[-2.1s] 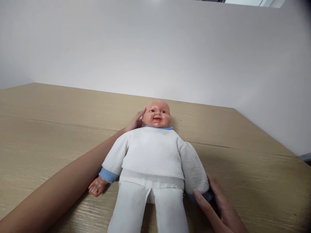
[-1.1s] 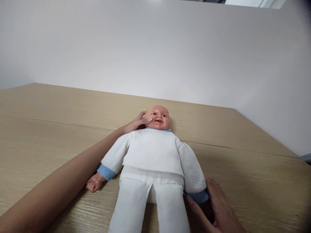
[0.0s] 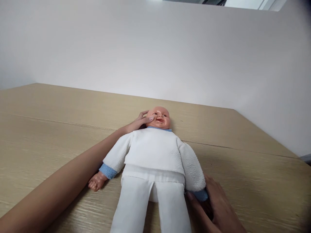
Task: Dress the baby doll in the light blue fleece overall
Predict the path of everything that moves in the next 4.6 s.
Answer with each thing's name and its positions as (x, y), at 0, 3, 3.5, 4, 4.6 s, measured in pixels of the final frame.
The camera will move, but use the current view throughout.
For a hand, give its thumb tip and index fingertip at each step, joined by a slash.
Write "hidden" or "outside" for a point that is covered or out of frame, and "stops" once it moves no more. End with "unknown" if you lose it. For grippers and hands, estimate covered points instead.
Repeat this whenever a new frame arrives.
baby doll in a white top: (154, 166) (158, 153) stops

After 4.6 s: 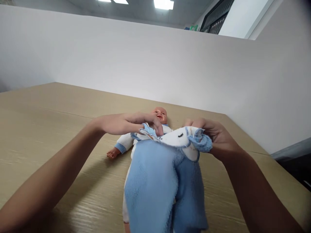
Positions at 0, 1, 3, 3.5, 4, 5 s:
light blue fleece overall: (166, 172) (159, 166) (165, 160) (170, 151) (176, 151) (152, 231)
left hand: (152, 136)/(161, 136) (159, 140)/(157, 136) (143, 152)/(144, 156) (169, 143)/(165, 151) (180, 134)/(167, 149) (131, 225)/(135, 199)
right hand: (192, 142)/(194, 142) (182, 171)/(168, 151) (201, 225)/(169, 157) unknown

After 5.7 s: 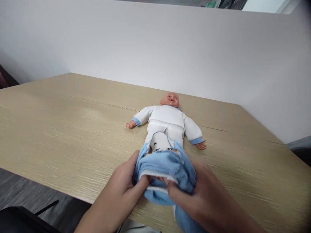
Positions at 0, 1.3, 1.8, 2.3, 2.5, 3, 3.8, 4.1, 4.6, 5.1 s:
light blue fleece overall: (167, 176) (163, 175) (163, 164) (164, 155) (167, 158) (174, 162) (180, 164) (179, 164) (181, 166) (181, 169)
left hand: (151, 170)/(155, 154) (146, 172)/(146, 160) (143, 158)/(142, 154) (144, 146)/(147, 140) (147, 150)/(148, 142) (167, 136)/(163, 126) (182, 154)/(178, 149) (177, 155)/(177, 150) (184, 151)/(185, 148) (170, 164)/(181, 159)
right hand: (168, 180)/(168, 181) (165, 176)/(162, 166) (164, 166)/(164, 166) (166, 159)/(162, 143) (177, 153)/(172, 145) (186, 158)/(179, 146) (193, 146)/(187, 139) (197, 149)/(185, 144) (201, 160)/(189, 159) (206, 169)/(184, 166)

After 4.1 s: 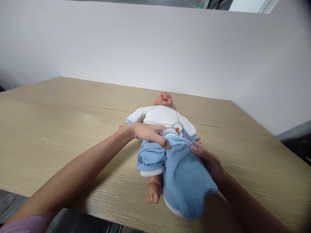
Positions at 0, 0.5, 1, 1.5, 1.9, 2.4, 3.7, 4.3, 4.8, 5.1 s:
light blue fleece overall: (173, 163) (175, 165) (175, 169) (175, 170) (173, 168) (173, 163) (173, 180) (168, 187) (169, 184) (174, 176)
left hand: (170, 154)/(171, 150) (177, 150)/(178, 147) (164, 165)/(175, 159) (164, 170)/(184, 157) (165, 171)/(187, 158) unknown
right hand: (190, 147)/(179, 143) (195, 158)/(183, 158) (199, 166)/(179, 166) (193, 184)/(182, 172) (192, 169)/(180, 165) (201, 171)/(185, 166) (183, 191)/(188, 172) (179, 199)/(181, 176) (180, 190)/(184, 175) (190, 183)/(194, 173)

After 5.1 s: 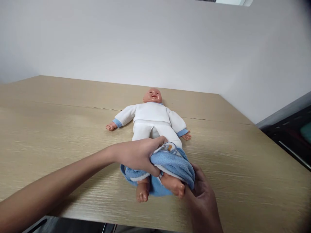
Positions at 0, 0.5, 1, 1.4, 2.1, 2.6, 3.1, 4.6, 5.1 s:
light blue fleece overall: (163, 170) (160, 158) (154, 152) (152, 150) (155, 153) (152, 145) (151, 144) (151, 148) (151, 145)
left hand: (159, 177)/(166, 153) (154, 172)/(151, 148) (139, 146)/(141, 139) (139, 138)/(137, 133) (137, 140)/(138, 143) (136, 125)/(134, 125) (138, 123)/(136, 128) (132, 128)/(133, 130) (130, 125)/(133, 125)
right hand: (178, 175)/(182, 165) (182, 167)/(174, 146) (174, 138)/(165, 135) (170, 138)/(162, 132) (173, 132)/(166, 131) (173, 128)/(172, 130) (167, 124)/(163, 126) (170, 132)/(166, 130) (174, 125)/(163, 126)

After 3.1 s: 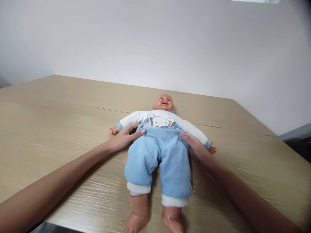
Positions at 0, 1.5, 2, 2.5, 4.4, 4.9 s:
baby doll in a white top: (162, 131) (161, 135) (162, 133) (160, 135) (162, 134) (159, 138)
light blue fleece overall: (160, 153) (160, 157) (161, 154) (158, 158) (159, 155) (156, 161)
left hand: (147, 130)/(145, 134) (141, 134)/(141, 137) (139, 131)/(142, 131) (141, 134)/(139, 134) (145, 130)/(143, 130) (138, 122)/(141, 124)
right hand: (179, 132)/(173, 133) (182, 142)/(176, 138) (186, 134)/(173, 133) (183, 143)/(175, 136) (186, 142)/(189, 149) unknown

